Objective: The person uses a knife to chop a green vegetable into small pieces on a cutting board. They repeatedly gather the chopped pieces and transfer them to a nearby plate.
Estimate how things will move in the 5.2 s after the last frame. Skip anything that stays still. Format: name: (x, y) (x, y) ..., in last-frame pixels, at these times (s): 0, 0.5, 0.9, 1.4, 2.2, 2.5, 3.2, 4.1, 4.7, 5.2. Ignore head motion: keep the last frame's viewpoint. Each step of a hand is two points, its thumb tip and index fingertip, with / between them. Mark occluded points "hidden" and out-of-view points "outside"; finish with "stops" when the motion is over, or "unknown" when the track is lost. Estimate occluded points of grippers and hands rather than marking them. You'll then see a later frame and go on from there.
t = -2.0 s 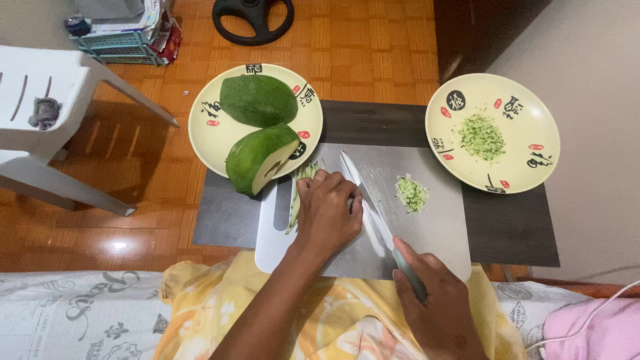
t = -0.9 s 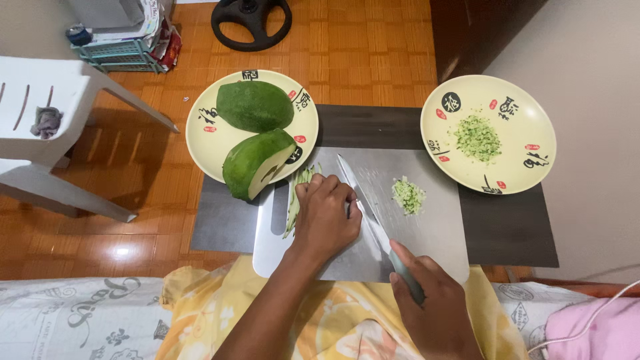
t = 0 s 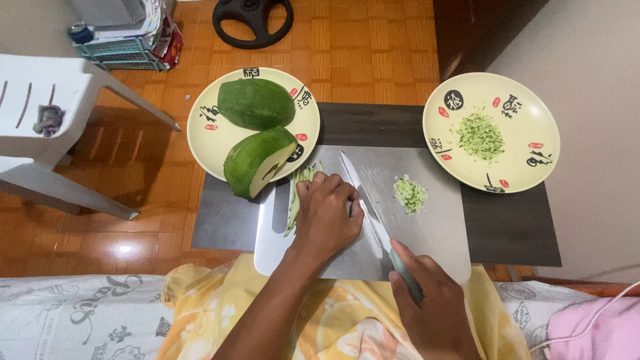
knife with pale blue handle: (383, 230) (380, 226) (385, 230) (380, 226) (377, 227) (391, 226) (409, 227) (403, 231) (423, 227) (423, 225)
left hand: (356, 206)/(354, 201) (356, 205)/(355, 200) (358, 203)/(356, 199) (359, 204)/(357, 202) (357, 204)/(356, 203) (354, 202)/(358, 198) (361, 200)/(361, 198) (351, 192)/(337, 209) (376, 213)/(401, 182) (388, 211)/(418, 194)
right hand: (395, 276)/(395, 238) (391, 273)/(392, 238) (396, 277)/(399, 242) (392, 272)/(393, 238) (389, 277)/(388, 237) (402, 275)/(404, 237) (416, 272)/(422, 236) (412, 275)/(417, 242) (435, 280)/(441, 251) (437, 277)/(440, 244)

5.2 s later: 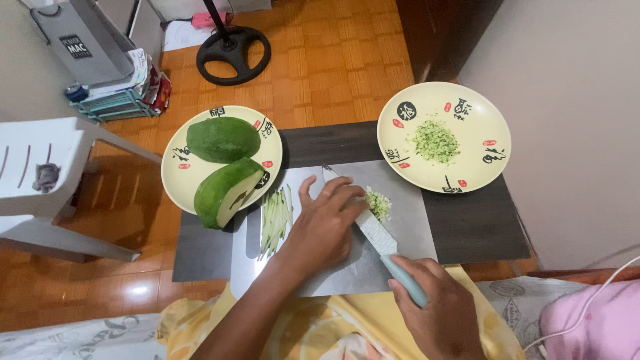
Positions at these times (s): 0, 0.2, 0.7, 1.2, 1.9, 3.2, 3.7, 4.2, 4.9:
knife with pale blue handle: (377, 236) (375, 236) (383, 240) (344, 241) (331, 240) (334, 239) (354, 235) (350, 238) (348, 242)
left hand: (341, 225)/(366, 206) (347, 237)/(376, 213) (295, 239)/(298, 211) (262, 241)/(260, 236) (255, 238)/(250, 245) (251, 232)/(249, 231) (305, 226)/(313, 217) (310, 222)/(311, 222) (307, 222)/(308, 223)
right hand: (392, 285)/(394, 252) (388, 283)/(392, 255) (394, 284)/(406, 261) (354, 283)/(364, 255) (338, 281)/(353, 257) (346, 282)/(354, 257) (365, 277)/(373, 255) (364, 280)/(368, 243) (363, 288)/(363, 246)

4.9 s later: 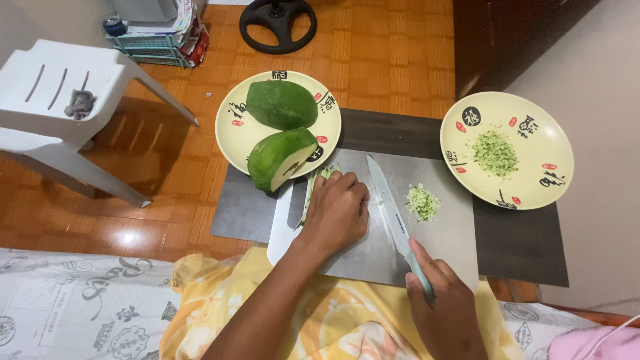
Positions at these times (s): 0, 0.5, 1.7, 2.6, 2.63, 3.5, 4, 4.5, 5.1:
knife with pale blue handle: (399, 229) (396, 224) (393, 224) (394, 226) (393, 226) (394, 230) (390, 219) (392, 223) (387, 225)
right hand: (410, 277)/(414, 235) (406, 269)/(408, 233) (405, 270)/(405, 232) (405, 275)/(406, 237) (405, 275)/(406, 237) (403, 277)/(406, 239) (398, 264)/(400, 228) (401, 271)/(402, 233) (397, 273)/(398, 233)

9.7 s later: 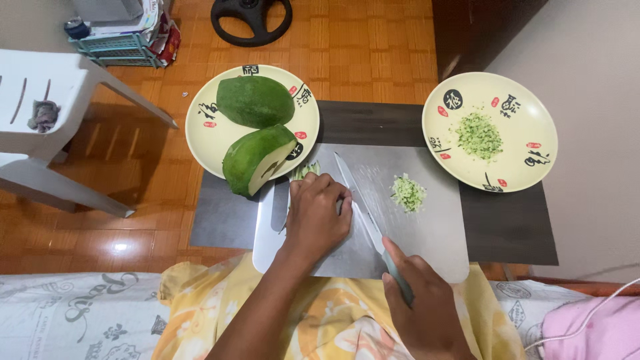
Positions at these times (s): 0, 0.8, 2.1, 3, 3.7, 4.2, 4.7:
left hand: (347, 201)/(347, 200) (344, 198)/(346, 195) (342, 201)/(340, 193) (342, 199)/(341, 193) (341, 200)/(339, 190) (340, 201)/(341, 187) (334, 191)/(338, 180)

